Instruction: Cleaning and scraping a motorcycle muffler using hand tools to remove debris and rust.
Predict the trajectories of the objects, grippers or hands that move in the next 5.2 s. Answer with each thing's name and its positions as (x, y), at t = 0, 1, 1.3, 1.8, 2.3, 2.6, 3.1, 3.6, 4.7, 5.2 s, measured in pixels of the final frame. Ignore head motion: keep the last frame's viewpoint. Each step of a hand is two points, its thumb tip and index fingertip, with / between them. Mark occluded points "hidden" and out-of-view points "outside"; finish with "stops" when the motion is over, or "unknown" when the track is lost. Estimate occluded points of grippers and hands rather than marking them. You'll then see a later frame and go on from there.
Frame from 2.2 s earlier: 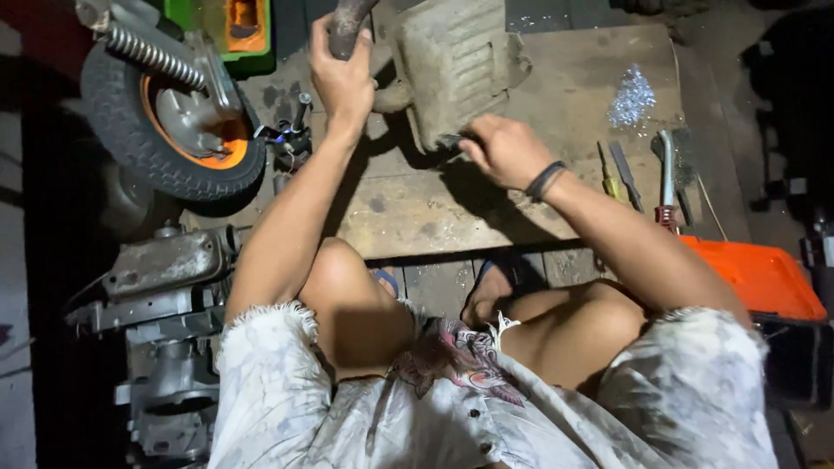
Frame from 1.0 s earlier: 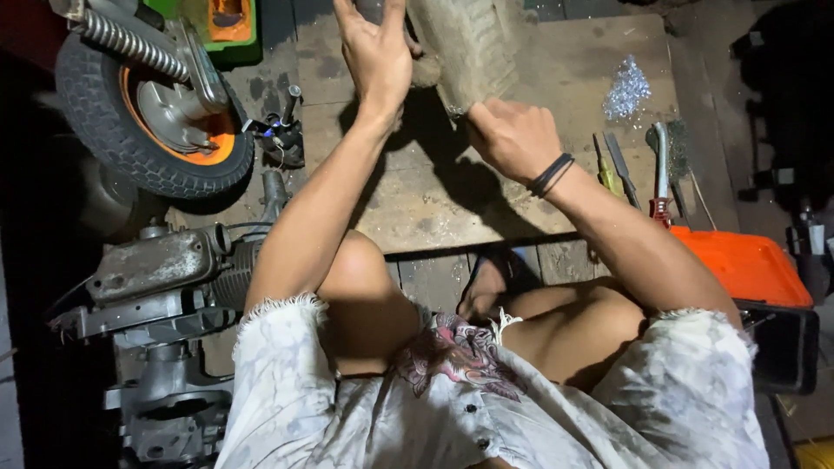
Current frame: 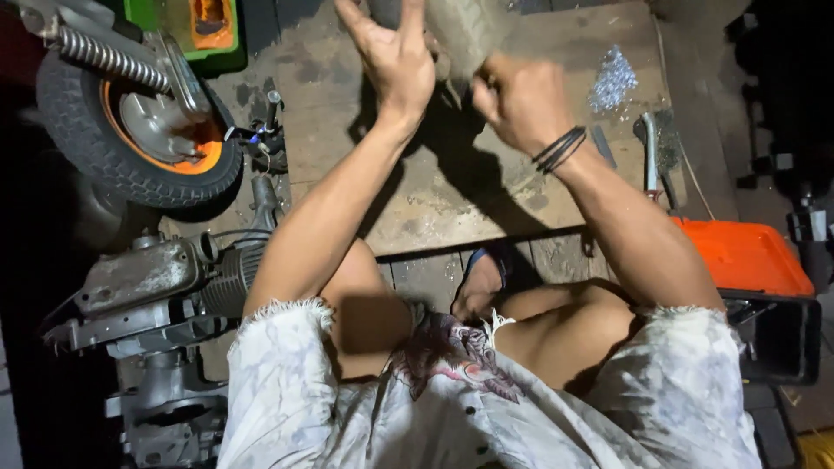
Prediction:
motorcycle muffler: (459, 26) (461, 23) (461, 23) (459, 27) (462, 34) (464, 36) (472, 31) (468, 45) (467, 44) (463, 36)
small wire brush: (482, 77) (472, 77) (465, 90) (464, 104) (462, 112) (463, 113) (486, 95) (462, 125) stops
left hand: outside (415, 12)/outside (407, 9)/(379, 2) (405, 9)/outside (421, 18)/(389, 2) (421, 19)/outside (437, 21)/outside (431, 31)/outside (410, 32)/(378, 9) (404, 26)/(372, 5)
right hand: (483, 84)/(486, 80) (481, 78)/(489, 80) (472, 94)/(486, 89) (471, 108)/(483, 102) (469, 112)/(488, 111) (472, 113)/(489, 115) (497, 97)/(509, 91) (472, 134)/(484, 129) (471, 123)/(480, 116) (470, 123)/(478, 118)

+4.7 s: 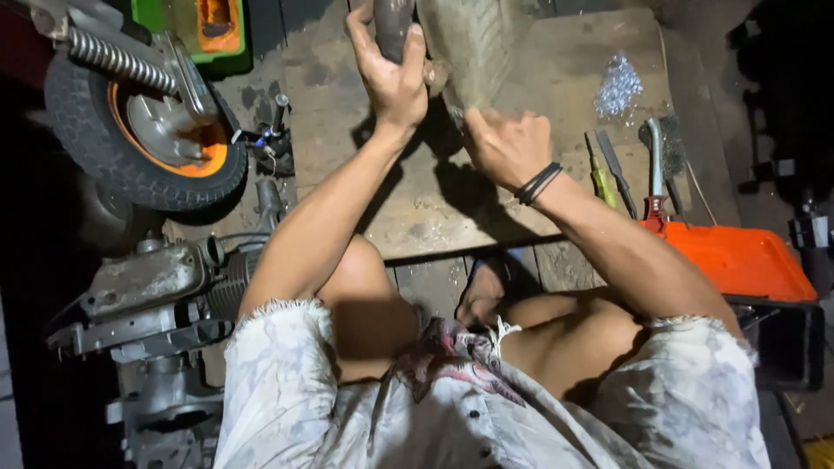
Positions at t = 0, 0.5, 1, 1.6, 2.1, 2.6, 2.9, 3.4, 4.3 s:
motorcycle muffler: (472, 47) (468, 39) (458, 42) (448, 36) (442, 37) (440, 44) (438, 40) (428, 69) (414, 89)
small wire brush: (463, 122) (464, 121) (474, 134) (462, 115) (461, 123) (463, 125) (465, 126) (557, 86) (498, 117)
left hand: (415, 34)/(383, 11) (409, 29)/(377, 7) (389, 23)/(360, 11) (377, 29)/(352, 20) (369, 22)/(343, 9) (366, 28)/(339, 13) (360, 25)/(339, 17) (328, 18)/(320, 25) (305, 39)/(310, 47)
right hand: (474, 125)/(483, 119) (473, 126)/(481, 120) (489, 138)/(499, 142) (469, 117)/(486, 121) (470, 136)/(483, 133) (499, 132)/(507, 129) (478, 130)/(483, 134) (558, 91)/(562, 89) (501, 112)/(511, 114)

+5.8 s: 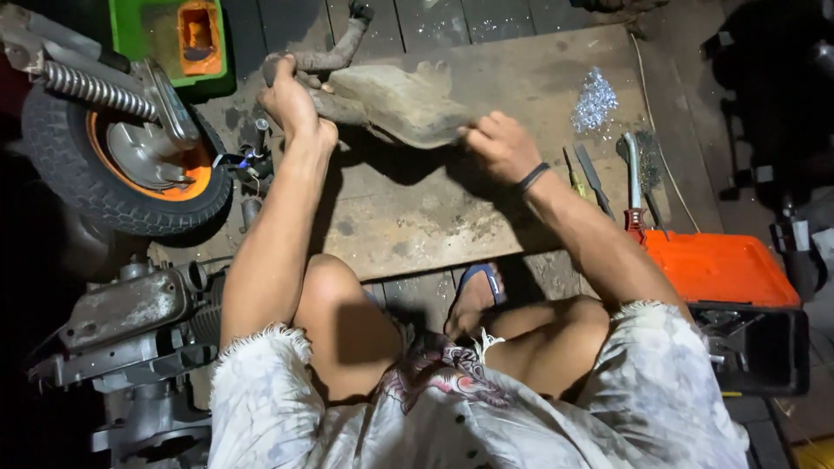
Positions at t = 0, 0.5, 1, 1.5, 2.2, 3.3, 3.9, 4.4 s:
small wire brush: (464, 133) (480, 131) (494, 124) (483, 120) (484, 113) (465, 124) (474, 126) (481, 153)
left hand: (285, 60)/(291, 68) (285, 63)/(294, 69) (285, 63)/(288, 66) (284, 65)/(296, 71) (284, 72)/(287, 82) (284, 77)/(287, 84) (287, 75)/(290, 86) (287, 65)/(290, 70)
right hand: (467, 134)/(468, 136) (488, 128)/(492, 125) (498, 126)/(508, 127) (482, 120)/(499, 124) (484, 112)/(494, 115) (466, 121)/(480, 124) (476, 123)/(487, 127) (491, 156)/(500, 147)

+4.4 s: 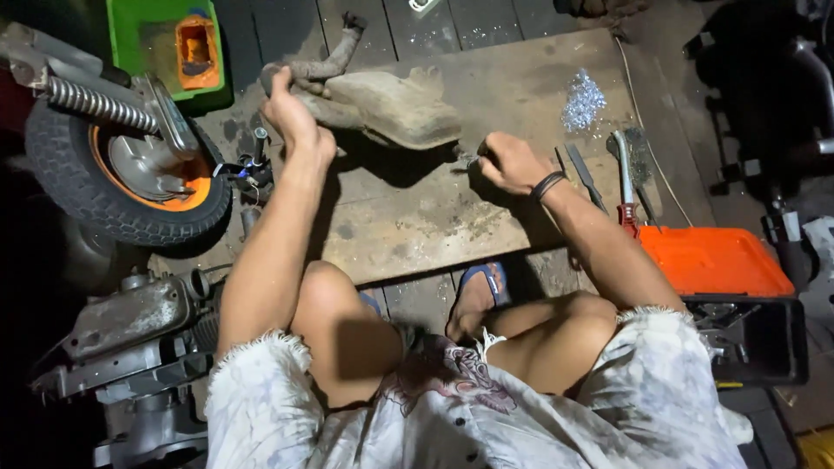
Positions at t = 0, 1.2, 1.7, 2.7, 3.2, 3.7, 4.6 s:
motorcycle muffler: (388, 107) (425, 75) (432, 77) (437, 80) (435, 81) (441, 81) (449, 79)
small wire brush: (474, 158) (542, 173) stops
yellow-handled screwdriver: (560, 160) hidden (563, 141) (568, 154) (546, 189) stops
flat metal file: (582, 175) hidden hidden hidden (588, 166) (548, 91) (561, 85)
left hand: (284, 72)/(287, 77) outside outside (414, 5)/outside (406, 7)/outside (430, 1)/outside outside
right hand: (484, 161)/(493, 152) (573, 158)/(576, 156) (563, 149)/(565, 141) (566, 162)/(571, 150) (590, 182)/(603, 173) (550, 106)/(558, 102) (537, 85)/(535, 75)

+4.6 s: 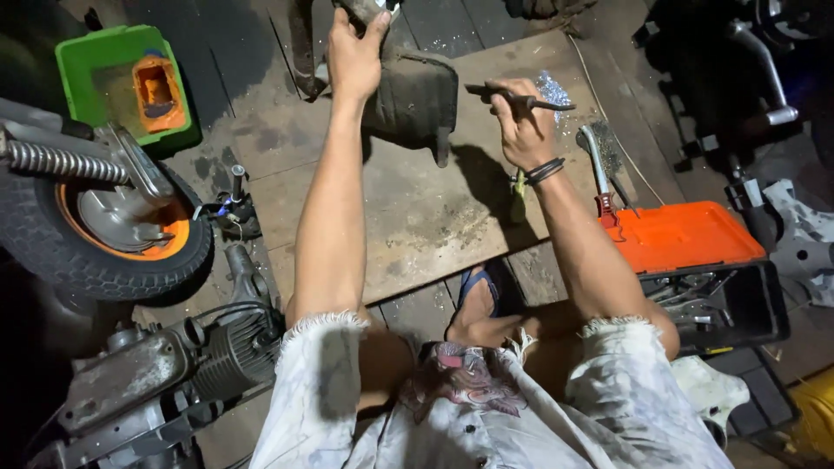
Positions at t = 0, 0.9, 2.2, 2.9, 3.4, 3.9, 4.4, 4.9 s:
flat metal file: (513, 96) (461, 108) (475, 127) (476, 120) (465, 97) (464, 96) (466, 120) (474, 121)
left hand: (382, 19)/(366, 16) (393, 38)/(358, 2) (386, 35)/(354, 15) stops
right hand: (493, 95)/(489, 84) (464, 115)/(467, 115) (464, 121)/(465, 118) (468, 118)/(470, 115) (459, 94)/(466, 93) (462, 91)/(469, 92) (459, 107)/(459, 104) (467, 111)/(460, 114)

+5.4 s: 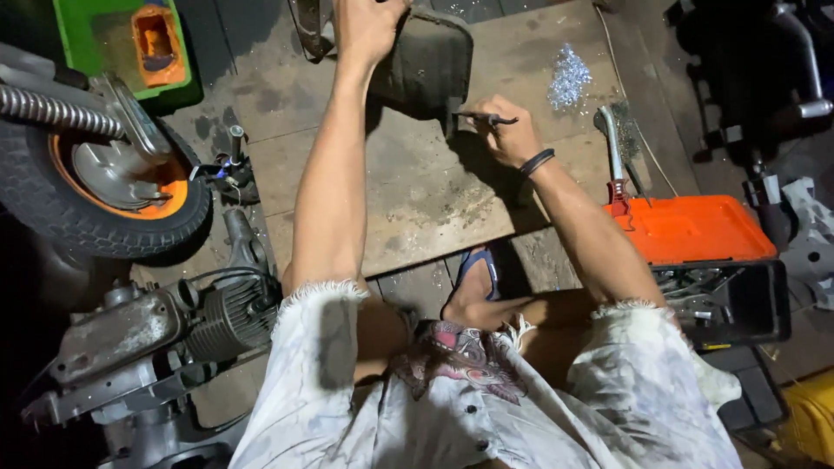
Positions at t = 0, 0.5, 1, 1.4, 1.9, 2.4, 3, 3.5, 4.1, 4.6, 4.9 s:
small wire brush: (537, 159) (537, 159) (537, 159) (537, 159) (537, 159) (526, 140) (463, 100) (458, 110) (458, 126) (462, 104) (463, 111)
flat metal file: (486, 117) (497, 100) (535, 90) (593, 124) (570, 135) stops
left hand: outside (408, 1)/outside outside outside outside outside (409, 3)/outside stops
right hand: (482, 120)/(467, 113) (474, 101)/(473, 97) (522, 111)/(534, 110) (574, 151)/(588, 141) (526, 140)/(543, 124) (515, 138)/(526, 130) (473, 110)/(479, 102) (471, 122)/(472, 114) (472, 133)/(480, 129) (474, 107)/(481, 106) (472, 121)/(480, 120)

